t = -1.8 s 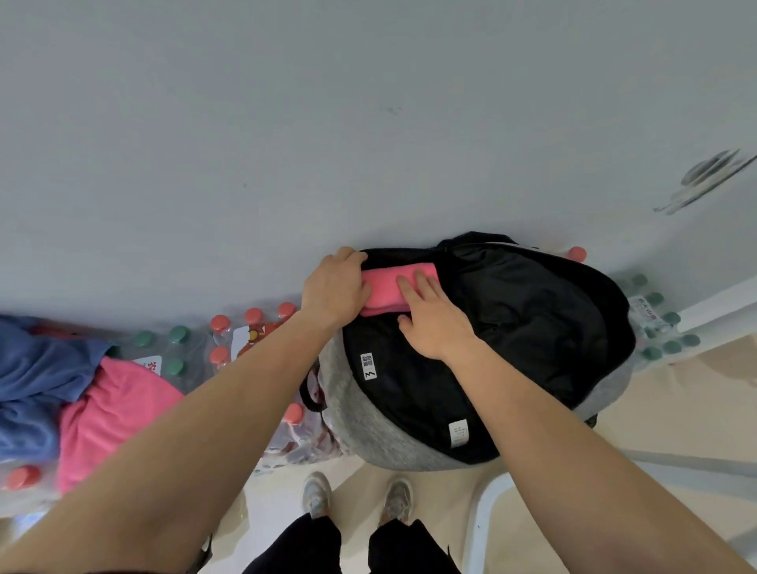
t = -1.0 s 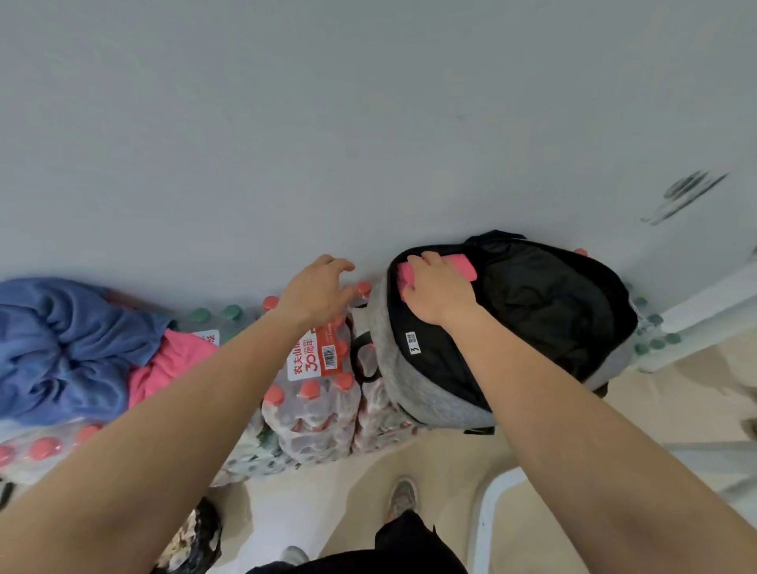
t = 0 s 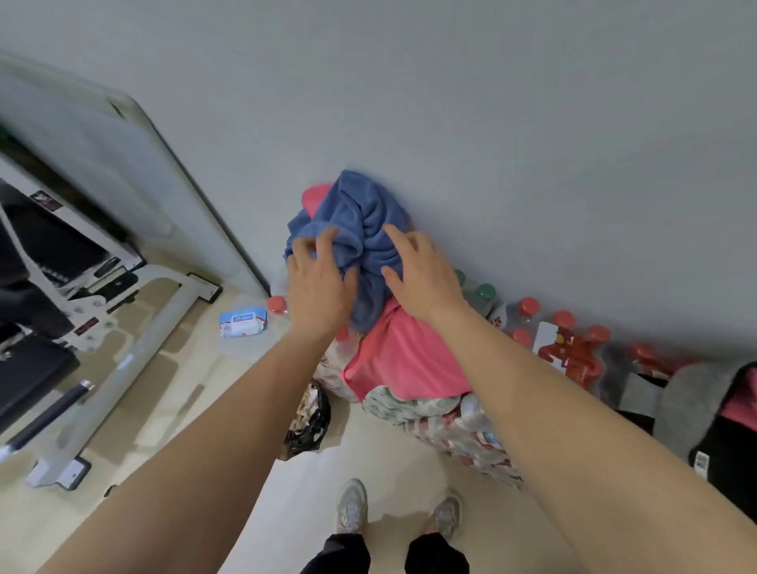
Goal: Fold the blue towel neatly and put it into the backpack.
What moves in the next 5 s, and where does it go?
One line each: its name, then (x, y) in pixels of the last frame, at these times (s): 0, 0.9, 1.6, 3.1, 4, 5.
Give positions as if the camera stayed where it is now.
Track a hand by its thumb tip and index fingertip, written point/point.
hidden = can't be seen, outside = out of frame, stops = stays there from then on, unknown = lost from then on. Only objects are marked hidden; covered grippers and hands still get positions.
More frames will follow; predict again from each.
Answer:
blue towel: (357, 237) (388, 243) (539, 251) (500, 323) (530, 334) (549, 345)
left hand: (351, 269)/(337, 243) (373, 184)/(359, 174) (505, 172)/(488, 180) (476, 284)/(471, 286) (565, 369)/(556, 362) (596, 352)/(580, 349)
right hand: (385, 269)/(390, 228) (459, 176)/(454, 181) (707, 197)/(735, 218) (604, 330)/(618, 351) (569, 366)/(584, 351) (594, 361)/(594, 357)

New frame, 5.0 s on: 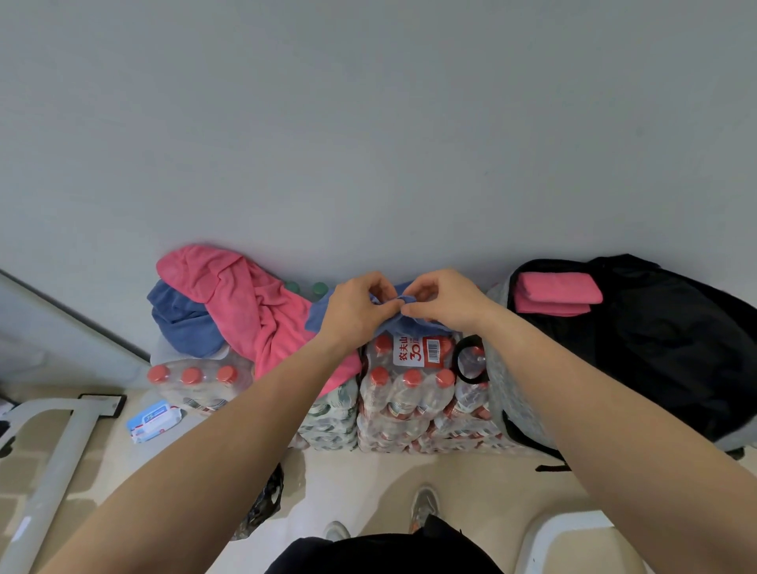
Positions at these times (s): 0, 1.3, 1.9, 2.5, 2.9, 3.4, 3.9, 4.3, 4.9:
blue towel: (396, 312) (407, 301) (403, 300) (368, 264) (361, 279) (342, 301) (363, 323) (359, 308) (361, 341)
left hand: (401, 300)/(390, 302) (325, 308)/(324, 311) (310, 319)/(319, 318) (240, 234)/(252, 227) (261, 247)/(255, 237) (210, 219)/(206, 221) (278, 252)/(271, 254) (275, 249)/(274, 248) (294, 369)/(298, 361)
right hand: (401, 307)/(402, 304) (486, 237)/(479, 241) (483, 240)/(479, 244) (473, 203)/(472, 204) (484, 200)/(479, 202) (467, 231)/(459, 234) (453, 244)/(448, 250) (439, 248)/(435, 251) (429, 341)/(427, 331)

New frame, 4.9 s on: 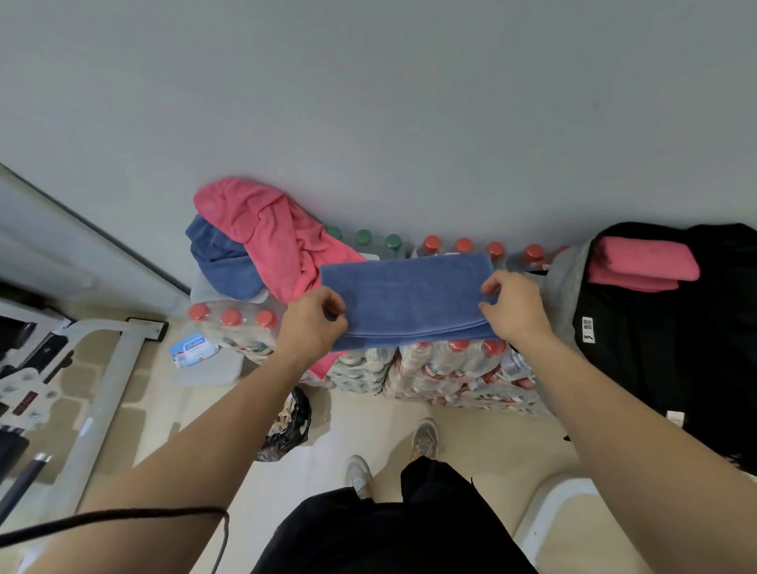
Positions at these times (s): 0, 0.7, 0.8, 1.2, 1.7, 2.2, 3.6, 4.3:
blue towel: (409, 299) (407, 300) (407, 301) (394, 304) (396, 290) (390, 268) (432, 287) (430, 293)
left hand: (337, 322)/(341, 315) (392, 303)/(382, 271) (392, 305)/(376, 272) (329, 300)/(313, 284) (328, 270)/(317, 271) (353, 223)/(351, 213) (416, 287)/(412, 258) (411, 271)/(409, 240)
right hand: (484, 306)/(483, 294) (406, 296)/(413, 261) (416, 295)/(422, 260) (419, 304)/(416, 266) (408, 318)/(407, 267) (382, 295)/(393, 252) (435, 284)/(453, 254) (428, 279)/(433, 264)

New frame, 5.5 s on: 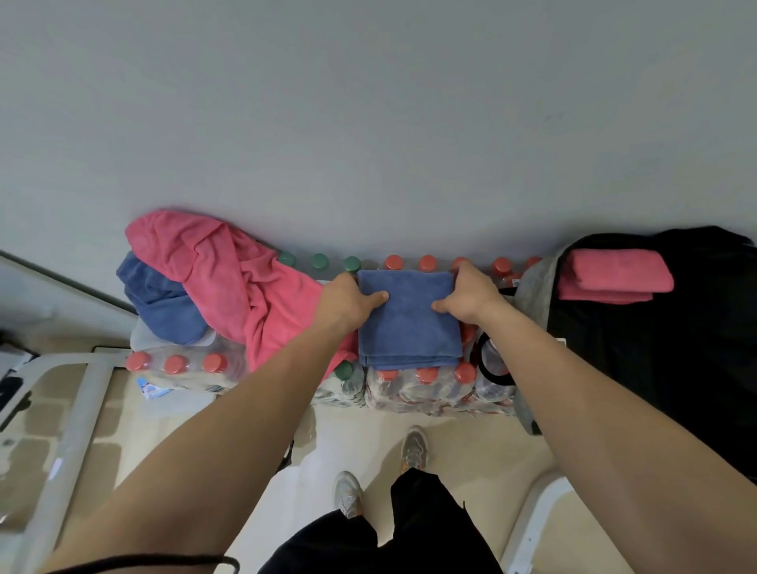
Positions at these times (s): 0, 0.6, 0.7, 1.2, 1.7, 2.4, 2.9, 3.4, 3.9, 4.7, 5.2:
blue towel: (409, 318) (404, 312) (404, 311) (410, 328) (411, 326) (411, 328) (409, 333) (445, 330) (580, 333) (599, 326) (583, 327)
left hand: (385, 295)/(362, 288) (361, 296)/(365, 277) (359, 292)/(365, 278) (363, 347)/(374, 331) (390, 308)/(376, 313) (397, 310)/(383, 309) (399, 339)/(374, 313) (427, 338)/(391, 325) (575, 326)/(534, 293) (597, 333)/(581, 304) (593, 323)/(597, 278)
right hand: (433, 307)/(450, 281) (433, 292)/(435, 272) (434, 292)/(433, 272) (445, 328)/(448, 324) (413, 327)/(434, 316) (423, 308)/(425, 293) (419, 337)/(429, 306) (455, 344)/(487, 336) (625, 340)/(645, 317) (654, 337)/(665, 320) (622, 320)/(627, 279)

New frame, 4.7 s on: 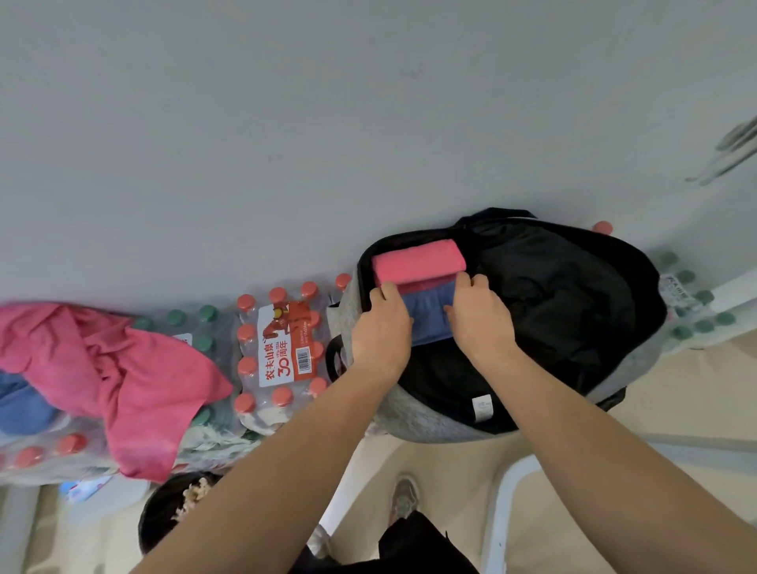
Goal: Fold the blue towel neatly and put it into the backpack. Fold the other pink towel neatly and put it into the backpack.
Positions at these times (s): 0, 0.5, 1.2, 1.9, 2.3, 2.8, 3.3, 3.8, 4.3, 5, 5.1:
blue towel: (428, 314) (416, 318) (412, 320) (457, 300) stops
pink towel: (118, 373) (118, 373) (118, 373) (118, 373) (118, 373) (123, 376) (86, 371) (149, 308) (168, 348) (181, 350) (173, 354)
left hand: (409, 321)/(388, 300) (404, 313)/(401, 274) (405, 315)/(398, 276) (148, 341)/(142, 318) (28, 416)/(31, 392) (46, 394)/(41, 363) (49, 333)/(69, 314) (50, 329)/(55, 304) (128, 337)/(143, 350) (140, 335)/(133, 340) (141, 343)/(119, 353)
right hand: (461, 312)/(464, 295) (429, 304)/(430, 268) (420, 303)/(422, 265) (194, 308)/(197, 276) (108, 371)/(111, 341) (139, 347)/(145, 343) (86, 306)/(60, 308) (185, 252)/(179, 243) (169, 309)/(173, 317) (177, 336)/(185, 336) (145, 334)/(184, 331)

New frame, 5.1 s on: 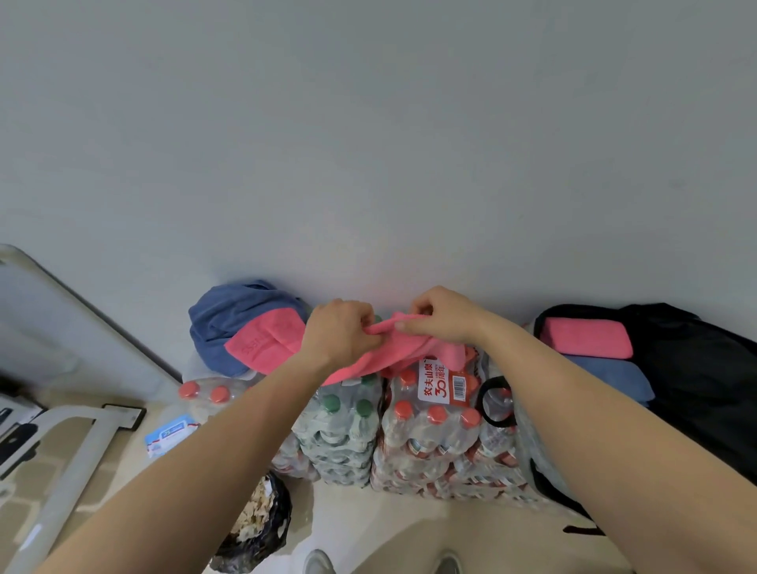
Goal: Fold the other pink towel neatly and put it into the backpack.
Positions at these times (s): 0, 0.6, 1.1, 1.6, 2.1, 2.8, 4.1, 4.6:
pink towel: (384, 346) (373, 343) (398, 308) (377, 336) (374, 343) (367, 353) (377, 369) (393, 369)
left hand: (376, 329)/(363, 331) (364, 325)/(359, 322) (319, 302)/(310, 319) (363, 311)/(363, 288) (343, 308)/(338, 314) (311, 336)/(313, 342) (376, 347)/(394, 340) (411, 349)/(398, 349)
right hand: (394, 322)/(425, 329) (391, 306)/(397, 304) (461, 238)/(471, 248) (383, 297)/(381, 305) (430, 338)/(442, 338) (442, 331)/(459, 342) (400, 353)/(398, 346) (423, 366)/(412, 354)

